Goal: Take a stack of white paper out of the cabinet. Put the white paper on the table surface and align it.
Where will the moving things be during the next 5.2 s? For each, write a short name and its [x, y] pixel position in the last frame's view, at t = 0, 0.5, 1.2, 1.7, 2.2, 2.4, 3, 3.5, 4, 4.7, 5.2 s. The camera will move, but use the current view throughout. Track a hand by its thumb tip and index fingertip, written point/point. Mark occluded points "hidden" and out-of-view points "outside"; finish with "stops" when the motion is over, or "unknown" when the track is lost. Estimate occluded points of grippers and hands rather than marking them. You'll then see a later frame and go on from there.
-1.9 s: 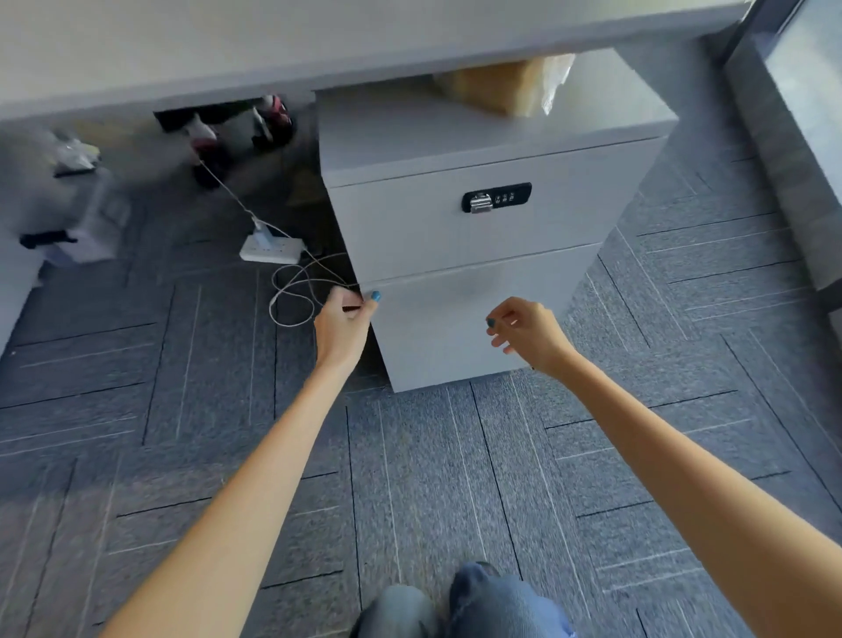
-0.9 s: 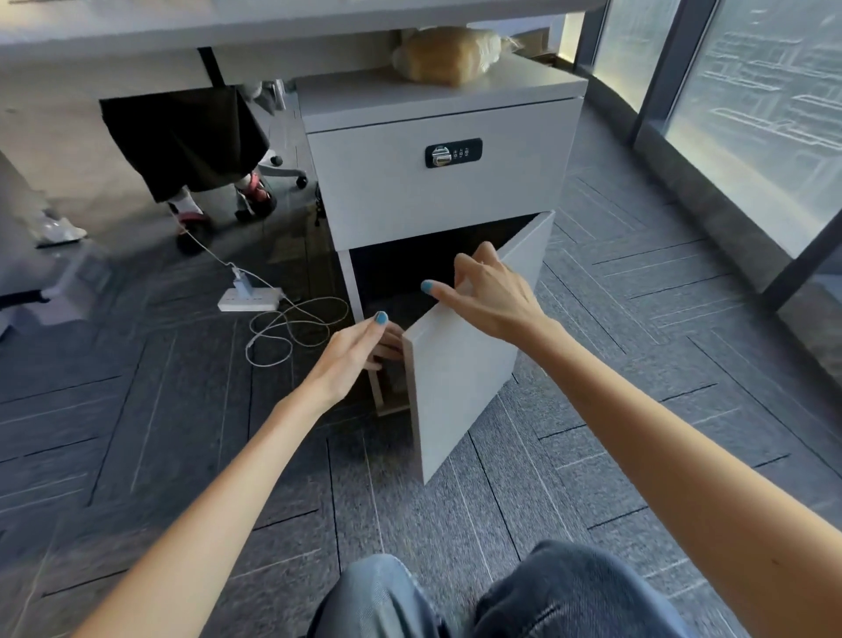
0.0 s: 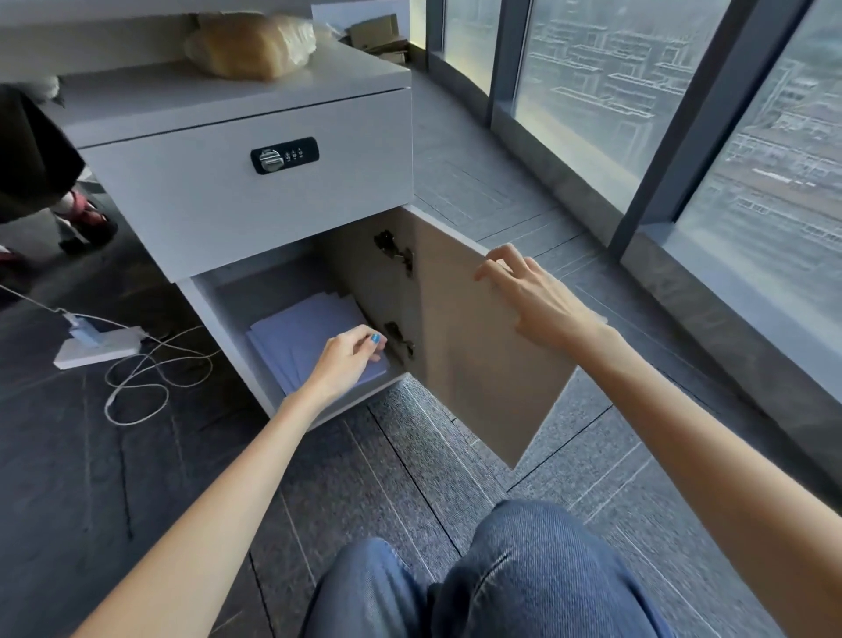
stack of white paper: [309, 339] [309, 339] [309, 339] [309, 339] [315, 337] [315, 334] [315, 333] [317, 340] [323, 321] [204, 129] hidden
left hand: [373, 338]/[384, 345] [343, 341]/[356, 343] [314, 379]/[289, 379] [311, 374]/[288, 388] [315, 371]/[304, 388] [312, 367]/[305, 376] [308, 377]/[294, 377] [314, 390]/[315, 381] [305, 373]/[305, 375] [202, 408]/[221, 419] unknown
right hand: [530, 310]/[483, 278] [413, 331]/[386, 319] [376, 372]/[360, 363] [366, 374]/[363, 365] [371, 375]/[364, 366] [372, 377]/[365, 367] [367, 349]/[376, 342] [356, 350]/[359, 343] [365, 342]/[376, 322] [407, 323]/[394, 296] unknown

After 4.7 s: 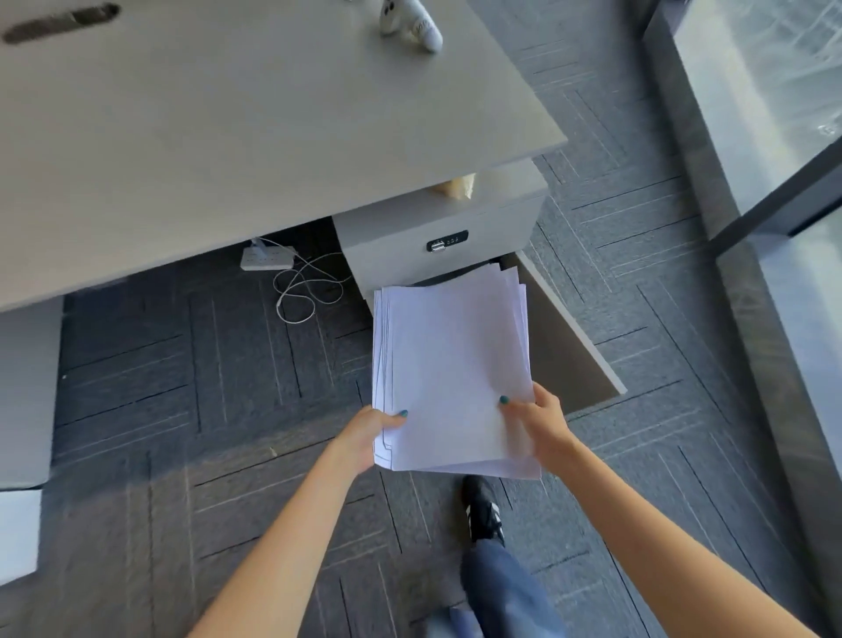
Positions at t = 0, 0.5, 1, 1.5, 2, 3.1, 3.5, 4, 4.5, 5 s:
stack of white paper: [454, 375] [393, 341] [99, 71] outside outside outside outside outside outside outside
left hand: [410, 420]/[408, 414] [322, 444]/[316, 408] outside/[23, 162] outside outside outside outside outside outside outside
right hand: [504, 407]/[501, 391] [490, 413]/[491, 382] [248, 135]/[249, 114] outside outside/[180, 19] outside outside outside outside outside

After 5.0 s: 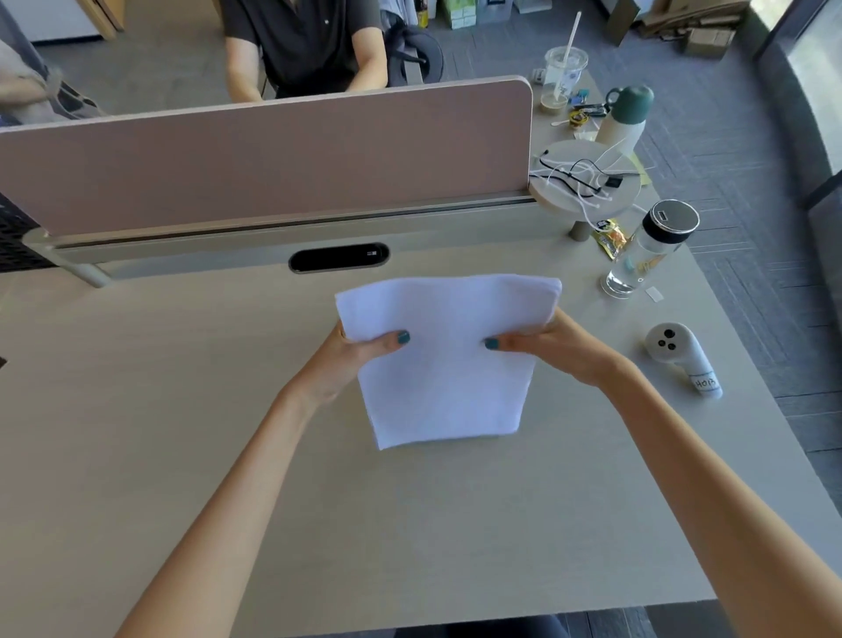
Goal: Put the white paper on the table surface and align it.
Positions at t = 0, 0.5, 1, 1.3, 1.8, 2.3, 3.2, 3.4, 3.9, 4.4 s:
stack of white paper: [447, 358] [460, 357] stops
left hand: [407, 339]/[412, 310] [429, 311]/[429, 306] [434, 312]/[406, 316] [429, 310]/[397, 313] [386, 366]/[392, 355] [402, 388]/[395, 374] [443, 353]/[441, 327] [442, 361]/[436, 339] [443, 365]/[437, 339] [415, 330]/[393, 313]
right hand: [495, 343]/[482, 314] [490, 311]/[492, 316] [489, 316]/[506, 317] [487, 316]/[509, 309] [504, 367]/[523, 346] [503, 404]/[529, 371] [473, 351]/[478, 318] [471, 360]/[475, 328] [471, 360]/[475, 328] [507, 338]/[518, 312]

